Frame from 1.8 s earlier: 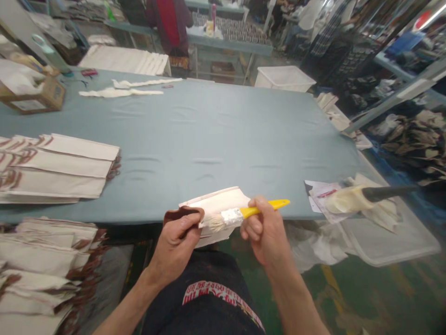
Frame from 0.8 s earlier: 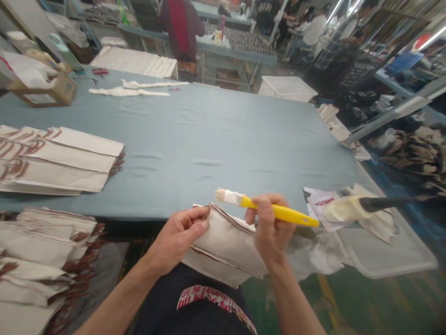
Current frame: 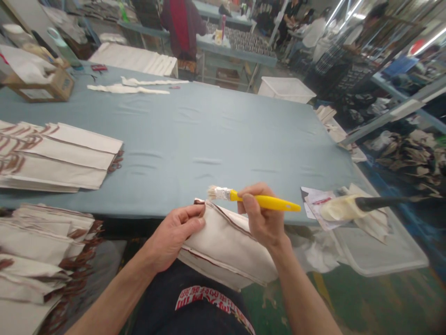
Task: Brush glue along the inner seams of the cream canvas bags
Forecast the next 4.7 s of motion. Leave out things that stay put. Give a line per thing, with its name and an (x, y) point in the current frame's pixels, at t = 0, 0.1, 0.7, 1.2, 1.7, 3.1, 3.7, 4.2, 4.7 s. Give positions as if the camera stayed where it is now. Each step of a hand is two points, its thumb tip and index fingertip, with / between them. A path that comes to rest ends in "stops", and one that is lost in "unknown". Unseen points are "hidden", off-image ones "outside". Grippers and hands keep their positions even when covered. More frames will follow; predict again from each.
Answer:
yellow-handled glue brush: (252, 199) (265, 207) (266, 207) (239, 198) (275, 177) (275, 225) (259, 224) (251, 200) (251, 197)
cream canvas bag with brown trim: (224, 244) (225, 242) (220, 233) (214, 219) (226, 204) (200, 204) (202, 201) (200, 203) (200, 209)
left hand: (214, 223)/(219, 216) (214, 222)/(218, 216) (211, 216)/(218, 211) (212, 205)/(220, 200) (206, 208)/(210, 213) (203, 215)/(209, 216) (204, 213)/(211, 213) (201, 211)/(209, 211) (203, 213)/(212, 216)
right hand: (244, 198)/(241, 201) (249, 203)/(243, 204) (255, 206)/(246, 210) (231, 194)/(226, 190) (270, 168)/(259, 173) (265, 209)/(254, 220) (248, 208)/(239, 220) (247, 186)/(244, 200) (245, 183)/(242, 199)

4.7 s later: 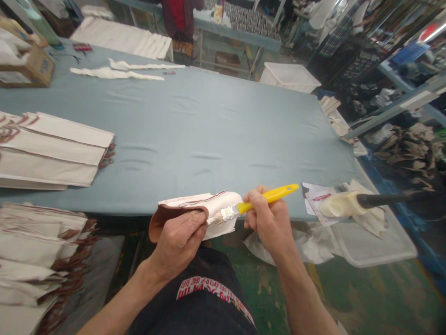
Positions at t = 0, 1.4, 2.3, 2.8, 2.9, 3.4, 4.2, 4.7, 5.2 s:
yellow-handled glue brush: (255, 203) (242, 202) (263, 249) (263, 240) (266, 249) (267, 231) (267, 235) (261, 238) (260, 232)
cream canvas bag with brown trim: (199, 214) (219, 238) (228, 259) (221, 245) (220, 244) (222, 238) (211, 215) (211, 212) (214, 209)
left hand: (201, 220)/(211, 222) (214, 222)/(222, 219) (223, 234)/(229, 226) (218, 221)/(220, 215) (218, 221)/(221, 215) (219, 222)/(220, 214) (216, 215)/(217, 202) (215, 211)/(216, 211) (218, 210)/(220, 204)
right hand: (249, 187)/(246, 204) (247, 185)/(237, 198) (246, 246)/(236, 246) (250, 251)/(247, 245) (250, 253)/(247, 254) (249, 227)/(244, 230) (251, 221)/(241, 229) (253, 224)/(239, 234) (254, 217)/(237, 227)

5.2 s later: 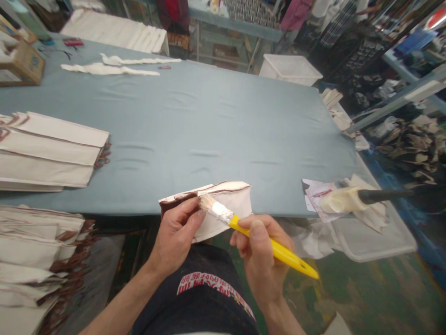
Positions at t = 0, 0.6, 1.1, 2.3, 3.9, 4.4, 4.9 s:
yellow-handled glue brush: (256, 235) (254, 198) (284, 188) (260, 215) (256, 289) (225, 274) (240, 276)
cream canvas bag with brown trim: (209, 210) (211, 216) (227, 226) (200, 216) (196, 209) (196, 214) (205, 206)
left hand: (213, 212)/(216, 205) (214, 212)/(218, 202) (194, 200)/(208, 198) (193, 223)/(197, 236) (193, 223)/(197, 241) (198, 226)/(205, 242) (198, 221)/(201, 243)
right hand: (251, 220)/(233, 230) (246, 194)/(244, 190) (287, 172)/(265, 182) (274, 198)/(251, 211) (244, 290)/(234, 278) (214, 266)/(204, 257) (231, 290)/(220, 269)

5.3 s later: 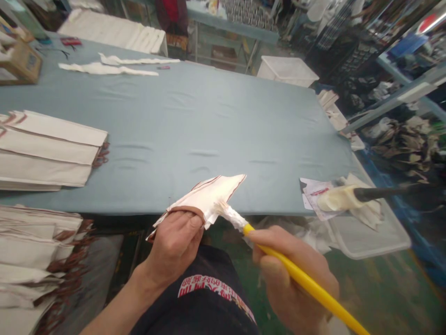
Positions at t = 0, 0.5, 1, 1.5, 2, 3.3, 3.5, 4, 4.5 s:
yellow-handled glue brush: (275, 254) (277, 249) (282, 257) (276, 233) (280, 236) (262, 218) (291, 237) (263, 224) (253, 210)
cream canvas bag with brown trim: (201, 201) (197, 201) (199, 206) (196, 216) (193, 224) (192, 225) (201, 221) (218, 243) (217, 242)
left hand: (199, 220)/(205, 235) (196, 222)/(205, 235) (196, 220)/(201, 236) (199, 229)/(203, 245) (194, 234)/(199, 251) (192, 233)/(199, 246) (192, 222)/(193, 240) (212, 236)/(222, 222) (205, 231)/(219, 214)
right hand: (258, 256)/(244, 241) (254, 244)/(240, 241) (277, 250)/(252, 253) (276, 217)/(253, 223) (278, 225)/(254, 226) (254, 204)/(248, 216) (293, 223)/(267, 232) (239, 213)/(231, 217) (236, 207)/(228, 212)

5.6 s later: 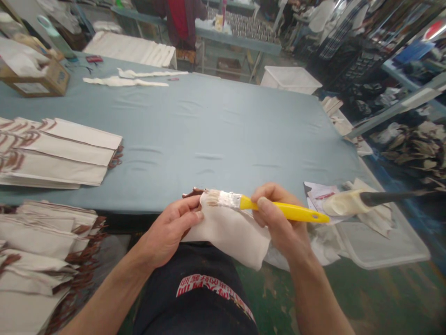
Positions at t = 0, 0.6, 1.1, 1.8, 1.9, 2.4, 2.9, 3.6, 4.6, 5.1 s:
yellow-handled glue brush: (265, 207) (258, 198) (250, 187) (260, 194) (251, 198) (248, 218) (246, 211) (240, 200) (182, 160) (153, 155)
cream canvas bag with brown trim: (226, 229) (224, 228) (221, 216) (220, 212) (218, 211) (213, 215) (212, 218) (208, 212) (136, 179) (112, 170)
left hand: (213, 214)/(225, 200) (211, 214)/(223, 200) (210, 209)/(218, 190) (208, 207)/(216, 189) (209, 207)/(216, 190) (204, 204)/(209, 195) (201, 207)/(206, 199) (200, 207)/(207, 194) (118, 170)/(139, 162) (96, 166)/(112, 170)
right hand: (258, 196)/(251, 208) (246, 186)/(237, 196) (241, 183)/(235, 188) (253, 189)/(244, 190) (240, 195)/(233, 193) (228, 215)/(223, 213) (233, 211)/(229, 216) (229, 199)/(221, 199) (173, 157)/(172, 149) (144, 152)/(145, 152)

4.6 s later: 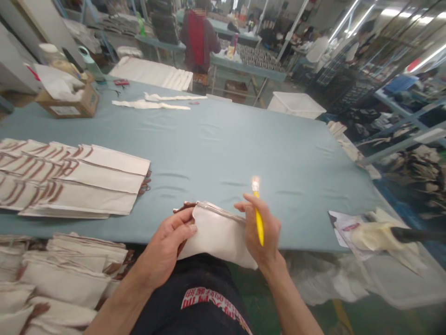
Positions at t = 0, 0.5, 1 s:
yellow-handled glue brush: (258, 211) (225, 204) (221, 184)
cream canvas bag with brown trim: (216, 234) (185, 220) (195, 204)
left hand: (205, 228)/(213, 212) (173, 218)/(184, 219) (177, 200)/(181, 209)
right hand: (247, 208)/(243, 197) (215, 200)/(212, 198) (213, 183)/(208, 183)

